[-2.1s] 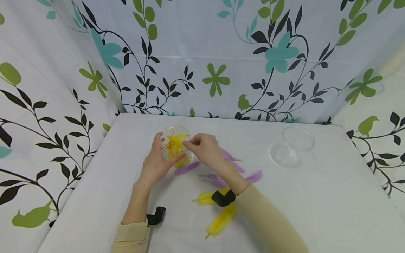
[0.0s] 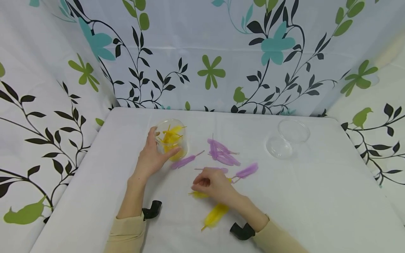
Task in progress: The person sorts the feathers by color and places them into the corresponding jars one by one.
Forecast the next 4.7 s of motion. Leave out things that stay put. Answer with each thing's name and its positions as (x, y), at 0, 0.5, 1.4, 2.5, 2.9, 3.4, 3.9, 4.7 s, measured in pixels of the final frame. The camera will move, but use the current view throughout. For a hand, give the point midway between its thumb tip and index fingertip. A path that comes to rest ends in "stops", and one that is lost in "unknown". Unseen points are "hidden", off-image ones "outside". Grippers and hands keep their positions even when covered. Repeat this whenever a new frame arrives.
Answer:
yellow feather: (204, 193) (223, 183) (225, 181) (194, 149) (185, 138) (177, 133) (173, 135) (173, 137)
right hand: (190, 187) (188, 196) (188, 185) (197, 144) (197, 132) (188, 128) (180, 132) (185, 142)

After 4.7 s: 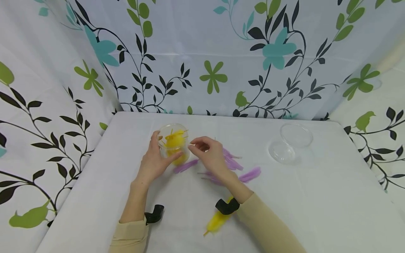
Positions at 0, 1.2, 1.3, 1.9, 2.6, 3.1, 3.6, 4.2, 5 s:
long yellow feather: (220, 219) (220, 219) (220, 219) (220, 219) (223, 213) (219, 207) (221, 205) (210, 185) (202, 153)
right hand: (187, 145) (210, 170) (209, 178) (204, 219) (200, 230) (200, 215) (205, 198) (208, 176) (209, 150)

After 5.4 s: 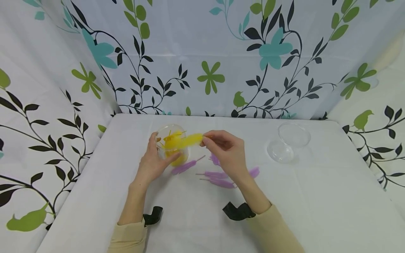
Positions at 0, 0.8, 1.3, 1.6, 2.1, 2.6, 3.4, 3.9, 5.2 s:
long yellow feather: (185, 142) (176, 140) stops
clear plastic jar: (289, 143) (289, 143) (289, 143) (289, 143) (289, 143) (289, 143) (289, 143) (289, 143) (275, 145)
right hand: (201, 139) (185, 137) (179, 141) (175, 142) (174, 145) (194, 144) (258, 140) (297, 137) (275, 144)

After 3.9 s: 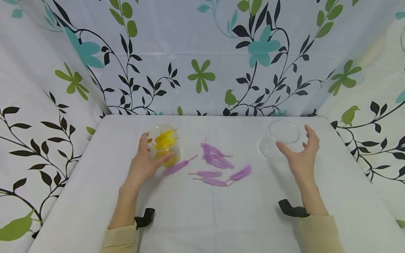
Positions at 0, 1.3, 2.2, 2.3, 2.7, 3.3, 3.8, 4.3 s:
clear plastic jar: (280, 139) (265, 142) (262, 144) stops
left hand: (157, 143) (157, 138) (199, 139) (200, 138) (203, 135) (203, 141) (202, 140) (208, 137)
right hand: (287, 134) (266, 141) (261, 143) stops

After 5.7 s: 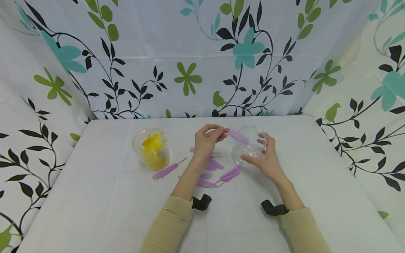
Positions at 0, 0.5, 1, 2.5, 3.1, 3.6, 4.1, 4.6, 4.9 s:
purple feather: (237, 136) (243, 139) (251, 142) (238, 153) stops
purple feather: (167, 170) (167, 170) (167, 170) (167, 170) (167, 170) (167, 170) (176, 165) (177, 166) (183, 177)
left hand: (219, 128) (225, 130) (232, 137) (207, 143) (192, 146) (186, 155) (182, 160) (181, 163) (188, 153)

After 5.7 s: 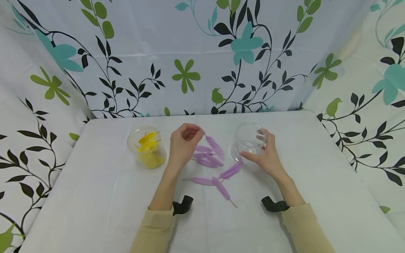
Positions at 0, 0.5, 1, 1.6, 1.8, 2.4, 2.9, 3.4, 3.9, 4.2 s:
purple feather: (215, 146) (232, 130) (239, 135) (242, 139) (244, 141) (247, 140) (246, 146) stops
left hand: (198, 131) (210, 123) (217, 128) (222, 131) (223, 133) (231, 138) (225, 140) (206, 142) (193, 145) (191, 150)

